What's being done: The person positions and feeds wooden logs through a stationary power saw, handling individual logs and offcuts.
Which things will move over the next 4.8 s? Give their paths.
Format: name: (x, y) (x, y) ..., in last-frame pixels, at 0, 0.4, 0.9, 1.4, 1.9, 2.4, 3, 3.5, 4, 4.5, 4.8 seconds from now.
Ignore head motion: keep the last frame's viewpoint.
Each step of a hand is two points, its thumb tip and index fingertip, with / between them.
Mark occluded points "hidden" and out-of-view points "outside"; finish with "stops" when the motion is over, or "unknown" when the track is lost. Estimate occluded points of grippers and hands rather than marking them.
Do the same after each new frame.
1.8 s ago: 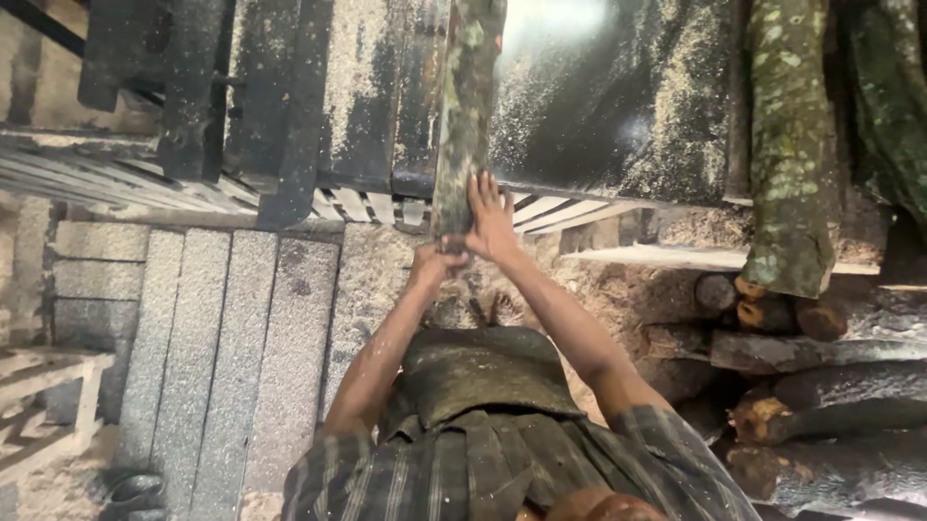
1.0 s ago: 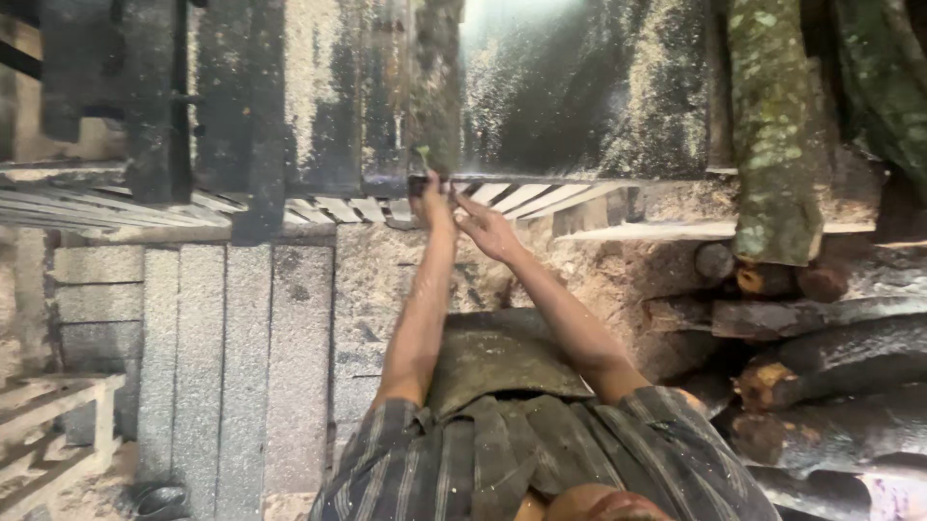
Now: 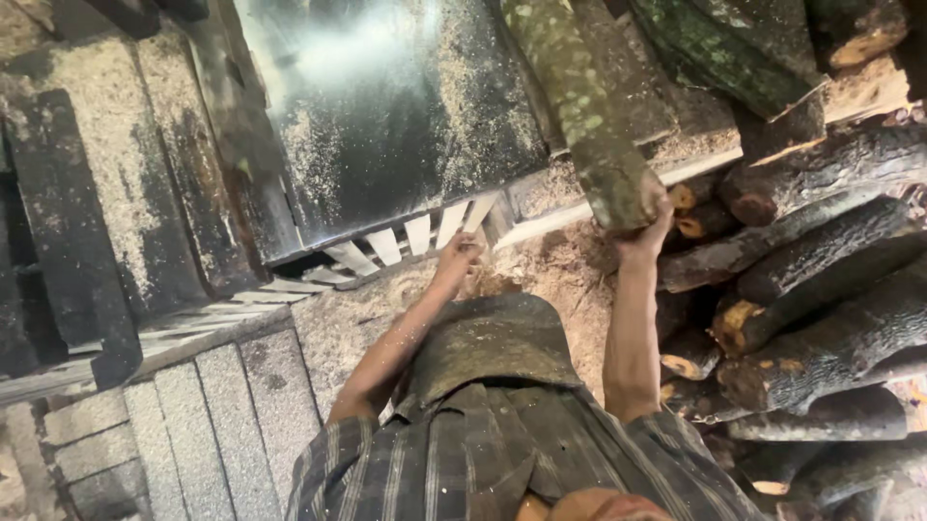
light green lichen-spotted log: (579, 109) (511, 136) (484, 122) (473, 95) (386, 169) (362, 187) (364, 242) (370, 266) (367, 269) (362, 271) (356, 254)
left hand: (478, 248)/(474, 239) (466, 230)/(475, 230) (501, 215)/(456, 186) (484, 210)/(449, 153) (373, 256)/(419, 249) (364, 274)/(331, 252) (366, 363)/(391, 347) (386, 407)/(402, 379) (389, 410)/(399, 383) (383, 410)/(395, 379) (375, 388)/(390, 362)
right hand: (667, 196)/(640, 179) (529, 256)/(560, 229) (532, 180)/(511, 185) (501, 169)/(516, 157) (397, 266)/(408, 222) (405, 262)/(397, 259) (394, 402)/(412, 312) (421, 452)/(429, 350) (408, 458)/(426, 353) (411, 456)/(421, 352) (399, 431)/(407, 332)

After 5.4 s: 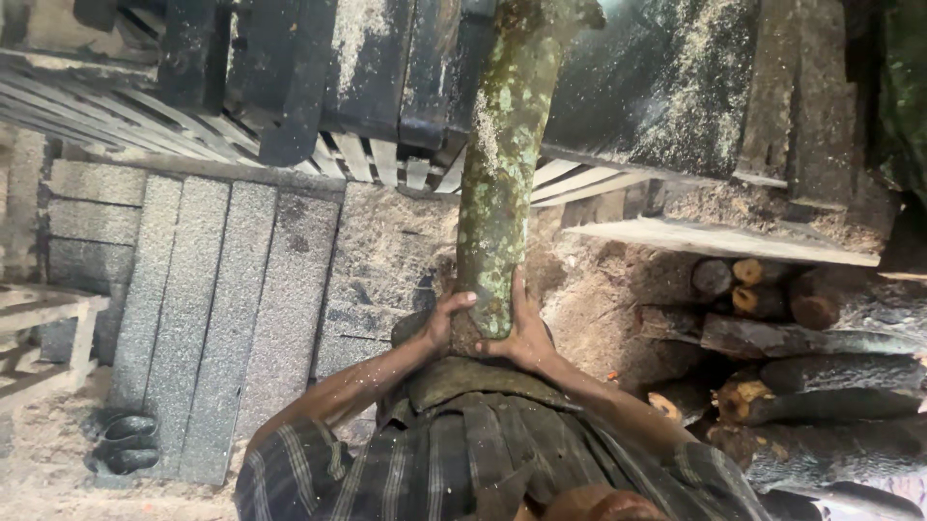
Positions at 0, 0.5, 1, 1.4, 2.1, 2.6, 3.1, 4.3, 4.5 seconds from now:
light green lichen-spotted log: (503, 162) (500, 106) (502, 57) (497, 7) (508, 25) hidden hidden (636, 93) (611, 131)
left hand: (470, 297)/(481, 278) (467, 240)/(488, 234) (469, 177)/(474, 156) (472, 107)/(460, 86) (390, 130)/(339, 113) (341, 193)/(298, 200) (312, 250)/(284, 267) (545, 159)/(536, 145) (523, 177)/(534, 178)
right hand: (479, 350)/(525, 268) (476, 292)/(521, 210) (477, 232)/(524, 154) (479, 162)/(525, 82) outside (610, 80)/(626, 66) (685, 101)/(675, 73) (588, 141)/(587, 139) (564, 197)/(611, 177)

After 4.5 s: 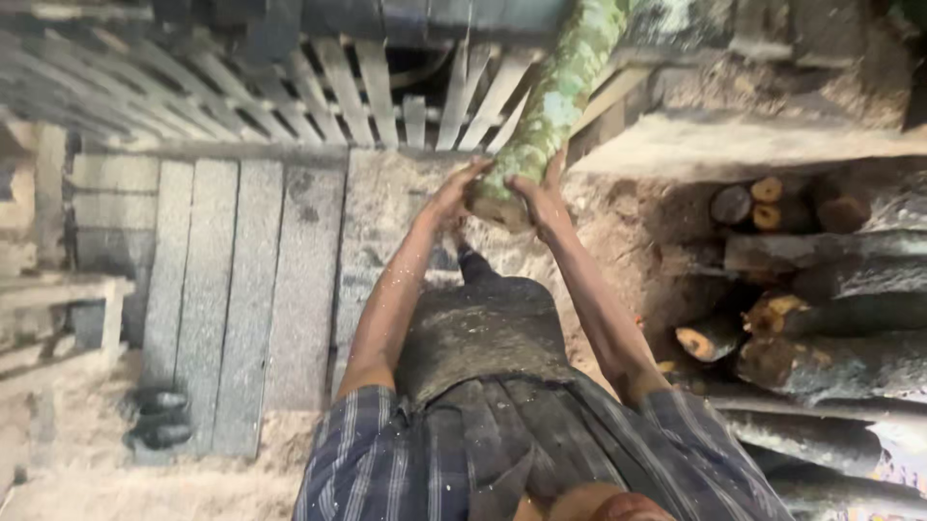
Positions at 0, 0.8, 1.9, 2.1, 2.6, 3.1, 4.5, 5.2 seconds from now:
light green lichen-spotted log: (555, 109) (501, 234) (494, 233) (487, 221) (471, 193) (462, 142) (458, 25) outside
left hand: (474, 166)/(490, 164) (477, 379)/(468, 350) (475, 377)/(461, 352) (474, 364)/(453, 342) (458, 334)/(444, 314) (452, 282)/(440, 267) (429, 117)/(430, 97) (409, 47)/(404, 29)
right hand: (515, 180)/(564, 154) (486, 418)/(525, 343) (483, 416)/(518, 340) (480, 403)/(517, 329) (467, 368)/(501, 300) (462, 316)/(495, 248) (465, 142)/(498, 88) (465, 46)/(489, 25)

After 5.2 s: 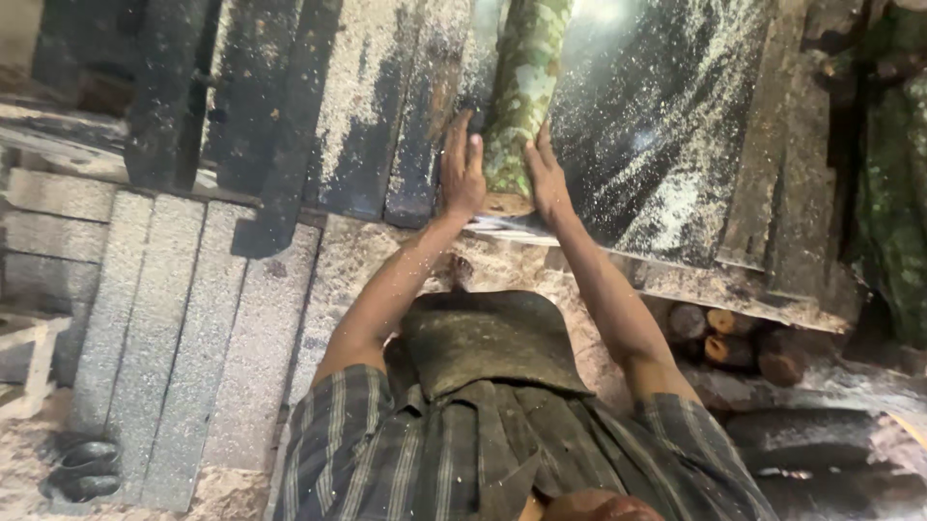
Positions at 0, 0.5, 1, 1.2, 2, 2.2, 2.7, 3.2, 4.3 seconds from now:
light green lichen-spotted log: (523, 98) (519, 66) (512, 14) outside (607, 120) (590, 182) (539, 223) (482, 295) (496, 308)
left hand: (472, 136)/(467, 109) (460, 89)/(449, 62) (453, 166)/(438, 137) (457, 164)/(441, 134) (502, 217)/(479, 182) (539, 252)/(512, 231) (487, 319)/(488, 307) (429, 454)/(419, 412) (461, 502)/(442, 420)
right hand: (527, 144)/(550, 122) (529, 79)/(548, 59) outside outside (660, 184)/(644, 175) (600, 204)/(621, 191) (515, 252)/(558, 217) (463, 319)/(515, 278) (479, 341)/(526, 295)

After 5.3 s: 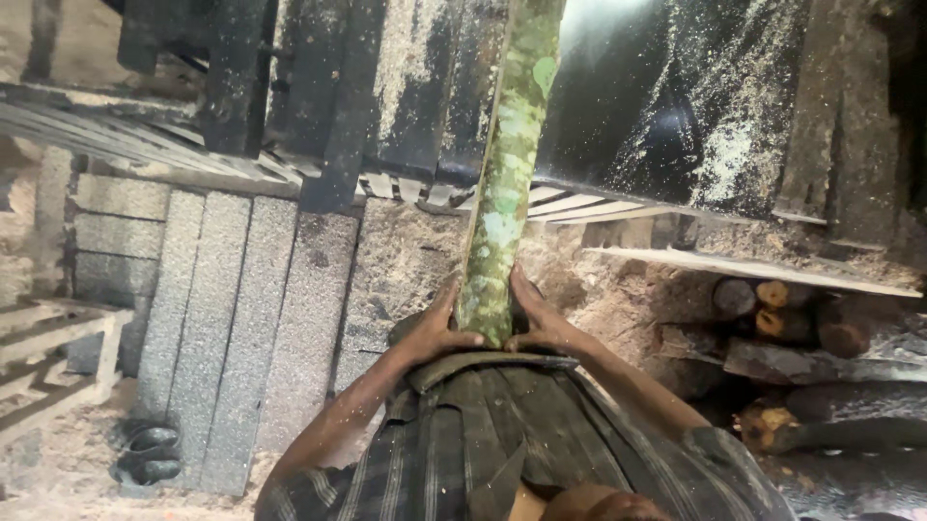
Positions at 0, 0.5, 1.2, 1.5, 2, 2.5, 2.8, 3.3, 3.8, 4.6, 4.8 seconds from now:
light green lichen-spotted log: (511, 166) (494, 108) (490, 55) (480, 39) (483, 15) outside hidden hidden hidden hidden hidden
left hand: (481, 343)/(460, 276) (455, 268)/(452, 232) (446, 171)/(449, 138) (444, 122)/(448, 93) (457, 68)/(452, 41) outside (445, 68)/(443, 25) (458, 144)/(414, 113) (516, 182)/(497, 156) (770, 205)/(763, 167) (854, 203)/(841, 141)
right hand: (508, 347)/(515, 271) (496, 263)/(503, 194) (490, 173)/(503, 107) (488, 123)/(502, 90) (499, 98)/(507, 81) (551, 203)/(556, 188) (684, 253)/(666, 247) outside outside (829, 227)/(854, 223) (797, 202)/(859, 192)

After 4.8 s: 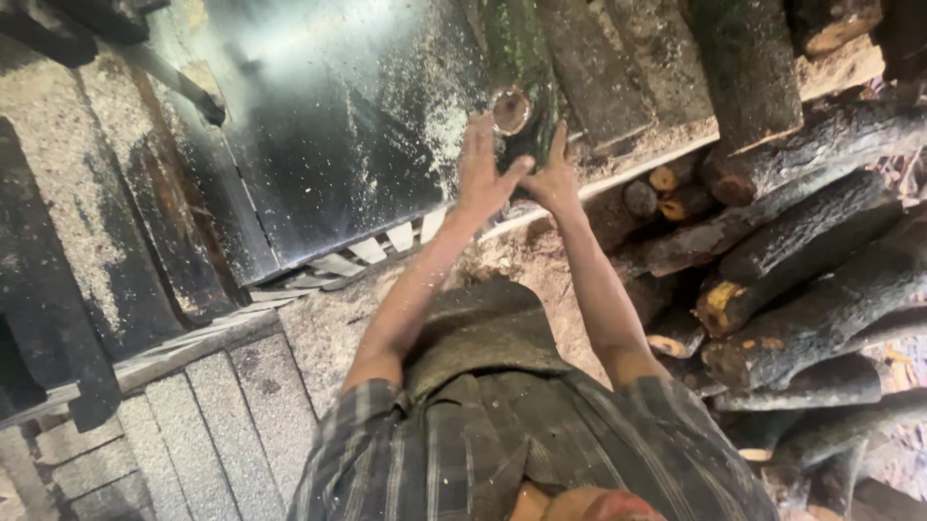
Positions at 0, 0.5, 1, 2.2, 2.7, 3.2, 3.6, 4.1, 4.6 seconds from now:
dark green mossy log: (521, 75) (454, 108) (424, 189) (262, 387) (239, 406) (224, 402) (213, 385) (193, 347) (176, 321)
left hand: (532, 164)/(487, 116) (477, 138)/(424, 78) (449, 249)/(385, 189) (329, 479)/(337, 442) (332, 508)/(339, 477) (336, 498)/(342, 477) (323, 492)/(329, 475) (294, 455)/(301, 440) (265, 425)/(268, 410)
right hand: (515, 174)/(566, 128) (431, 208)/(482, 143) (411, 321)/(452, 257) (358, 497)/(354, 435) (341, 520)/(339, 443) outside/(311, 453) (312, 516)/(312, 448) (293, 473)/(295, 403) (272, 440)/(266, 373)

